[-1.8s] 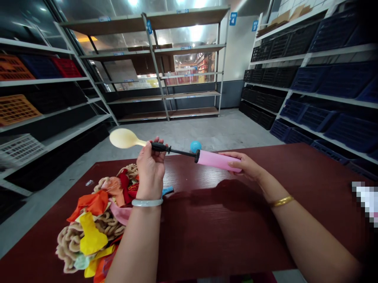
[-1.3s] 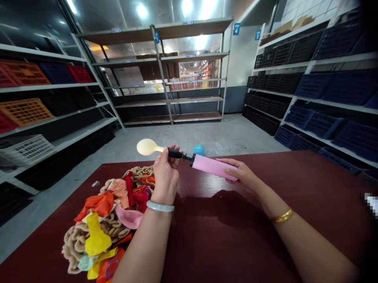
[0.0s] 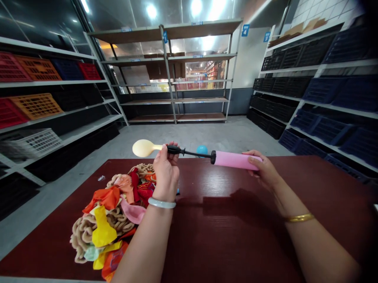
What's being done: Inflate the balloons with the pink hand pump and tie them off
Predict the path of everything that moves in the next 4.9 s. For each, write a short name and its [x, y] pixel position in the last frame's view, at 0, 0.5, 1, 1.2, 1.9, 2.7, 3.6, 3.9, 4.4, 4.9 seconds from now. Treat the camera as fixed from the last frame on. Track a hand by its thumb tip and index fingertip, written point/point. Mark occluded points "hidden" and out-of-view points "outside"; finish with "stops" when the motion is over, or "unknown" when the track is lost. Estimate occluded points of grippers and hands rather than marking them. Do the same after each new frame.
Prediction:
pink hand pump: [220, 159] [216, 160] [217, 161] [215, 162] stops
pale yellow balloon: [144, 148] [160, 150] [154, 148] [163, 149] [167, 144] [143, 144] [134, 144] [150, 143] [138, 146] [153, 145]
left hand: [166, 146]/[167, 146] [180, 148]/[181, 148] [177, 147]/[175, 152] [186, 149]/[182, 155] [180, 144]/[182, 141] [164, 144]/[168, 145] [159, 143]/[162, 145] [176, 145]/[177, 146] [166, 145]/[167, 146] [180, 147]/[182, 148]
right hand: [246, 158]/[244, 156] [240, 160]/[237, 159] [242, 159]/[241, 162] [236, 160]/[234, 164] [230, 161]/[229, 167] [240, 159]/[239, 163] [243, 157]/[243, 164] [241, 157]/[240, 163] [242, 157]/[242, 164] [237, 158]/[235, 163]

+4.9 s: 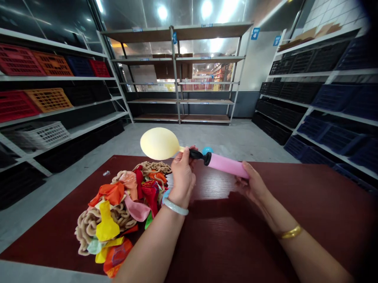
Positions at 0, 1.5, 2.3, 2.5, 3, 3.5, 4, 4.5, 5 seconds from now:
pink hand pump: [219, 162] [225, 162] [223, 159] [231, 157] [223, 159] stops
pale yellow balloon: [160, 144] [131, 142] [132, 141] [138, 141] [156, 136] [139, 143] [153, 134] [145, 143] [145, 136]
left hand: [187, 147]/[188, 148] [164, 142]/[164, 143] [168, 142]/[168, 144] [171, 143]/[171, 144] [187, 145]/[188, 145] [175, 143]/[176, 144] [186, 145]/[186, 146] [179, 145]/[180, 145] [178, 144]/[179, 145]
right hand: [244, 162]/[240, 167] [252, 160]/[254, 174] [251, 162]/[252, 165] [265, 158]/[263, 161] [255, 161]/[252, 165] [259, 159]/[257, 164] stops

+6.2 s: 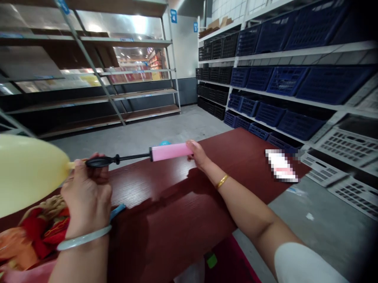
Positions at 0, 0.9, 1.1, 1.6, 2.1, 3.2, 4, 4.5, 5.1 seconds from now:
pink hand pump: [155, 153] [165, 153] [159, 158] [159, 159] [158, 160] [159, 160] [162, 156] [153, 168] [147, 176]
pale yellow balloon: [28, 173] outside [18, 183] [29, 168] [4, 186] [26, 181] outside [23, 163] outside
left hand: [85, 160]/[89, 160] [74, 166]/[79, 165] [91, 163]/[96, 164] [92, 165]/[101, 165] [86, 165]/[95, 165] [100, 163]/[109, 163] [70, 167]/[78, 166] [101, 163]/[106, 163] [82, 169]/[89, 169]
right hand: [186, 142]/[188, 147] [191, 141]/[193, 147] [183, 147]/[185, 152] [183, 149]/[186, 154] [181, 150]/[184, 155] [180, 150]/[183, 156] [186, 145]/[189, 151] [166, 175]/[170, 168] [162, 182]/[167, 177]

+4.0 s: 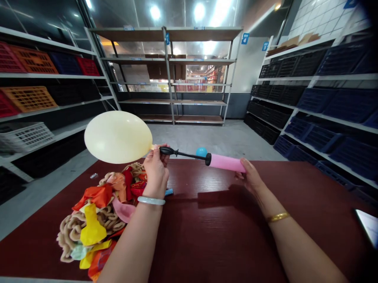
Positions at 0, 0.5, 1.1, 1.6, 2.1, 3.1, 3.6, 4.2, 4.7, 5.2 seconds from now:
pink hand pump: [213, 160] [202, 168] [195, 173] [202, 175] [204, 186] [204, 191] stops
pale yellow balloon: [118, 137] [141, 135] [132, 132] [116, 128] [124, 128] [151, 126] [112, 117] [103, 127] [162, 125] [174, 130]
beige elastic hair tie: hidden hidden hidden hidden hidden hidden hidden [165, 140] [187, 157] [187, 158]
left hand: [158, 146]/[160, 147] [173, 149]/[175, 150] [163, 149]/[165, 151] [150, 147]/[151, 151] [156, 146]/[158, 151] [168, 147]/[172, 154] [144, 141]/[149, 149] [142, 143]/[144, 147] [183, 150]/[181, 155] [187, 153]/[186, 157]
right hand: [241, 159]/[241, 166] [215, 179]/[217, 175] [210, 184]/[212, 181] [219, 184]/[221, 181] [222, 195]/[223, 188] [187, 173]/[185, 172] unknown

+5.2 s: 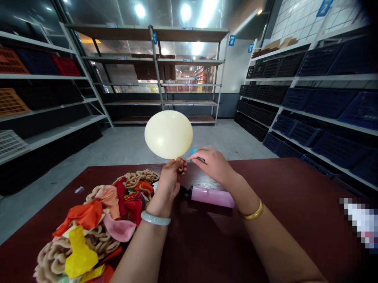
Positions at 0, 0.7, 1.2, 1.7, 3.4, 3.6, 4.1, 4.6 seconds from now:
pale yellow balloon: [169, 134] [202, 146] [206, 146] [205, 143] [195, 146] [207, 148] [210, 145] [191, 132]
beige elastic hair tie: [184, 164] [195, 164] [196, 165] [196, 167] [190, 162] hidden hidden hidden
left hand: [185, 159]/[183, 163] [199, 168]/[196, 174] [201, 174]/[200, 177] [197, 166]/[192, 172] [188, 164]/[189, 170] [196, 169]/[199, 170] [197, 172]/[195, 168] [182, 157]/[177, 168]
right hand: [194, 159]/[189, 162] [198, 157]/[192, 159] [193, 163]/[187, 167] [202, 152]/[194, 157] [194, 157]/[194, 163] [194, 157]/[195, 165] [187, 167]/[187, 171] [198, 167]/[194, 172]

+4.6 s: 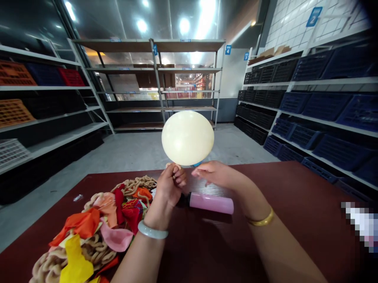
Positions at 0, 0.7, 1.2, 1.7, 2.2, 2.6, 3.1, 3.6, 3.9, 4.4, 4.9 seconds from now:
pale yellow balloon: [188, 138] [196, 140] [186, 142] [197, 151] [207, 157] [206, 156] [197, 160] [195, 158] [197, 163] [203, 161] [200, 160]
beige elastic hair tie: hidden hidden [177, 168] [188, 166] [193, 175] [198, 182] [190, 170] [187, 180] [188, 174] [188, 174] [184, 172]
left hand: [179, 163]/[174, 174] [186, 166]/[180, 174] [175, 161]/[176, 170] [190, 168]/[191, 175] [194, 171]/[195, 178] [193, 174]/[193, 178] [191, 171]/[188, 179] [189, 170]/[187, 178] [189, 169]/[187, 178] [191, 171]/[193, 178] [186, 169]/[184, 179]

